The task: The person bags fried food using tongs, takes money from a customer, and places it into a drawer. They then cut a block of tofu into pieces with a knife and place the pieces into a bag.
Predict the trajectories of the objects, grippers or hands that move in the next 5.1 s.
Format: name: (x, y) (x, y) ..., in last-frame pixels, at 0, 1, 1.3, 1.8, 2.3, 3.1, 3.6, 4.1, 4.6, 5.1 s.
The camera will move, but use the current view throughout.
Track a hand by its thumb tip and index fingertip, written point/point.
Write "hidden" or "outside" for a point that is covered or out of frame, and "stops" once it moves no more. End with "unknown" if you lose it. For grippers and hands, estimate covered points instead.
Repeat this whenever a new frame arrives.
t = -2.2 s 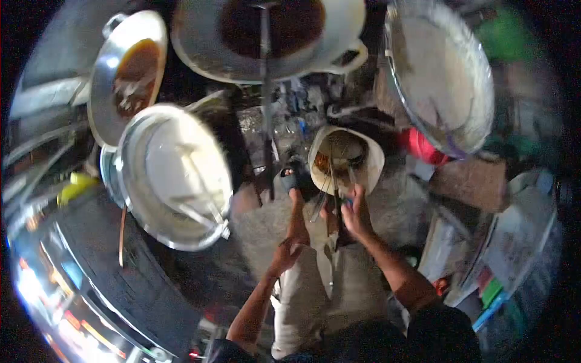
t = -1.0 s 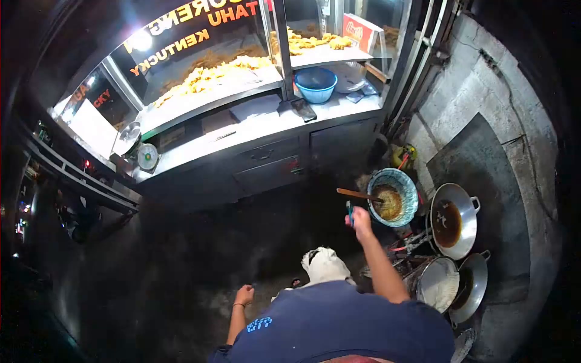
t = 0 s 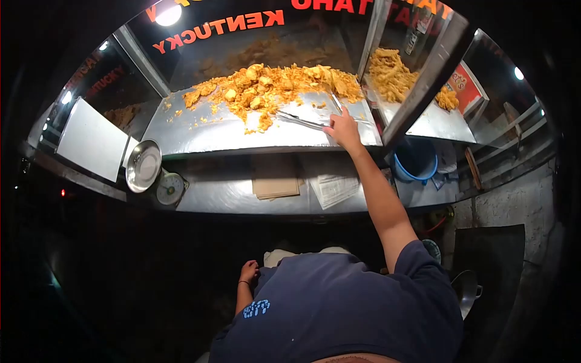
metal tongs: (310, 119) (326, 102) (341, 80) (330, 104) (309, 122) (324, 132) hidden hidden hidden hidden
flat golden fritter: (315, 74) (315, 74) (315, 74) (274, 99) (284, 99) hidden hidden hidden hidden hidden
grey cabinet door: hidden hidden hidden hidden hidden hidden (432, 238) (409, 224) (405, 232) (436, 241)
left hand: (256, 263)/(257, 261) (219, 241)/(219, 242) (217, 242)/(218, 243) (220, 252)/(223, 253) (228, 242)/(229, 246) (305, 248)/(304, 244) (387, 240)/(385, 239) (390, 190)/(388, 190) (388, 192)/(386, 191) (400, 183)/(400, 181)
right hand: (327, 131)/(334, 124) (331, 106)/(334, 89) (335, 86)/(342, 78) (334, 117)/(338, 98) (319, 126)/(334, 110) (399, 224)/(400, 214) (415, 244)/(427, 238) (419, 258)/(428, 249) (424, 252)/(428, 247) (418, 260)/(432, 252)

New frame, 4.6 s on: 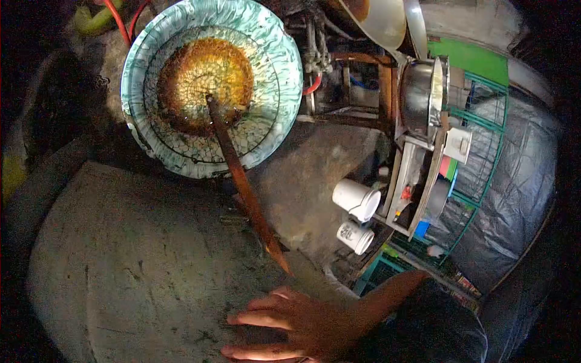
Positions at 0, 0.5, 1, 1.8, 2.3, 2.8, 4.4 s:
grey cabinet door: (145, 268) outside outside hidden hidden hidden hidden
white wrapped tofu block: hidden hidden outside (389, 310) (383, 311) (401, 282) (419, 229)
left hand: (68, 184)/(68, 182) (56, 279)/(50, 262) outside (396, 313)/(389, 310) (385, 315)/(388, 305) (404, 282)/(399, 281) (421, 232)/(419, 228)
right hand: outside/(235, 358) (295, 357)/outside outside (371, 311)/(370, 307) (380, 313)/(379, 310) (372, 293)/(370, 289) (417, 223)/(418, 220)

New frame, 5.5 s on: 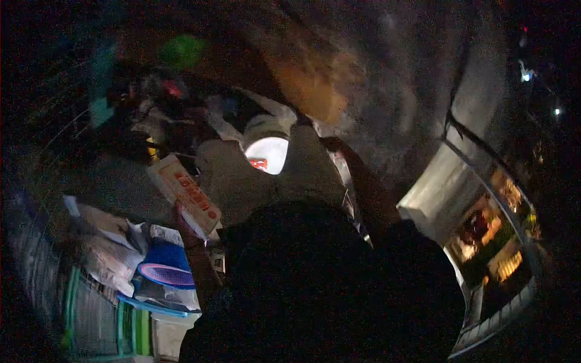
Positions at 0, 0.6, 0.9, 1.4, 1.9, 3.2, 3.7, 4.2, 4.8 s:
white wrapped tofu block: (186, 195) (118, 251) (115, 280) (99, 257) (91, 224) (96, 222) (94, 224) (100, 226) (101, 229)
kitchen knife: hidden (144, 227) (144, 227) (94, 194) (57, 179) (93, 213) stops
left hand: (178, 199)/(190, 189) (121, 258)/(112, 243) (113, 288)/(112, 272) (102, 263)/(102, 263) (91, 219)/(85, 233) (107, 221)/(112, 240) (105, 224)/(111, 243) (94, 217)/(94, 226) (91, 230)/(91, 237)
right hand: (323, 144)/(320, 140) (125, 169)/(121, 168) (127, 245)/(123, 245) (88, 206)/(88, 206) (54, 183)/(57, 178) (85, 221)/(83, 214) (84, 223)/(82, 214) (86, 215)/(85, 207) (86, 218)/(84, 210)

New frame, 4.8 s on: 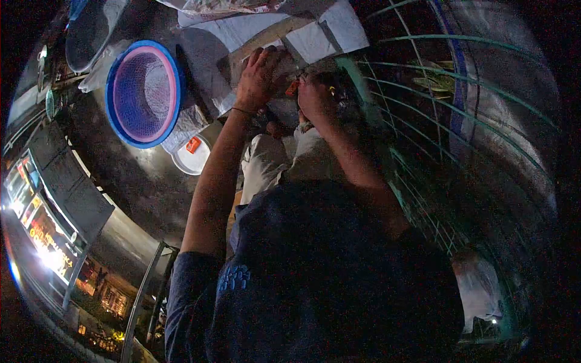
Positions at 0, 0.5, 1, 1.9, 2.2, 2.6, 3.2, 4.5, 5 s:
white wrapped tofu block: (268, 60) (272, 63) (274, 65) (269, 63) (251, 71) stops
kitchen knife: (294, 58) (292, 56) (307, 83) (288, 54) (285, 55) (256, 72) (253, 75) (247, 71) (283, 89)
left hand: (284, 74)/(280, 51) (281, 73)/(281, 51) (285, 73)/(280, 51) (277, 81)/(263, 50) (247, 87)/(239, 62) (249, 89)/(227, 67) (256, 84)/(228, 65) stops
right hand: (299, 80)/(308, 79) (296, 73)/(304, 78) (309, 96)/(317, 93) (299, 79)/(306, 77) (293, 75)/(299, 72) (272, 93)/(282, 92) (269, 93)/(279, 93) (262, 92)/(272, 91) (288, 93)/(297, 94)

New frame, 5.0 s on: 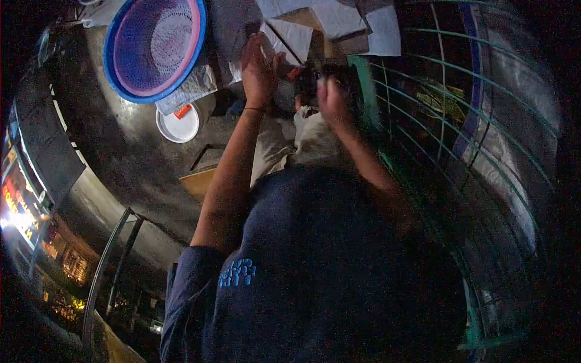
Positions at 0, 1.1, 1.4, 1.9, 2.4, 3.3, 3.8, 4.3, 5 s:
white wrapped tofu block: (285, 42) (266, 88) (232, 87) (212, 106) (290, 37) (317, 30) stops
kitchen knife: (316, 73) (337, 38) (305, 7) outside (361, 21) (330, 43) (329, 40) (323, 29) (317, 35)
triangular tofu piece: (294, 38) (289, 83) (272, 65) outside outside stops
left hand: (285, 57)/(262, 35) (264, 99)/(242, 57) (239, 90)/(243, 68) (210, 104)/(206, 83) (301, 56)/(276, 26) (316, 48)/(318, 25) (315, 46)/(319, 25) stops
right hand: (320, 78)/(326, 81) (286, 85)/(304, 71) (264, 69)/(289, 53) (228, 9)/outside (350, 50)/(355, 54) (338, 61)/(344, 60) (335, 63)/(343, 66) (329, 52)/(335, 52) (324, 62)/(328, 61)

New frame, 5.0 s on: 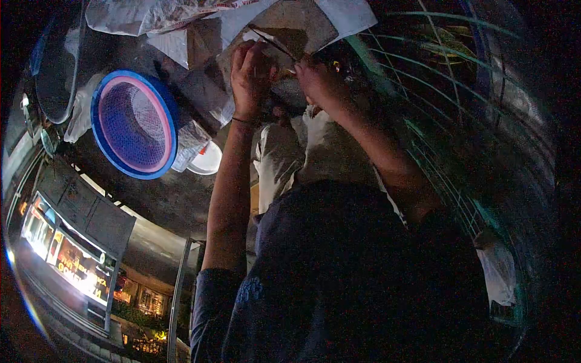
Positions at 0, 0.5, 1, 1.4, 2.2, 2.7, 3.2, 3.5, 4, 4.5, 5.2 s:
kitchen knife: (275, 45) (285, 59) (277, 52) (270, 46) (279, 49) (281, 58) (270, 49) (267, 46) (279, 54) (276, 49) (279, 58)
right hand: (295, 70)/(301, 65) (307, 77)/(315, 74) (299, 74)/(306, 70) (290, 67)/(296, 58) (302, 74)/(308, 73) (303, 78)/(312, 77) (293, 69)/(300, 62) (284, 65)/(289, 60) (300, 74)/(306, 67) (299, 77)/(307, 71) (302, 79)/(310, 74)

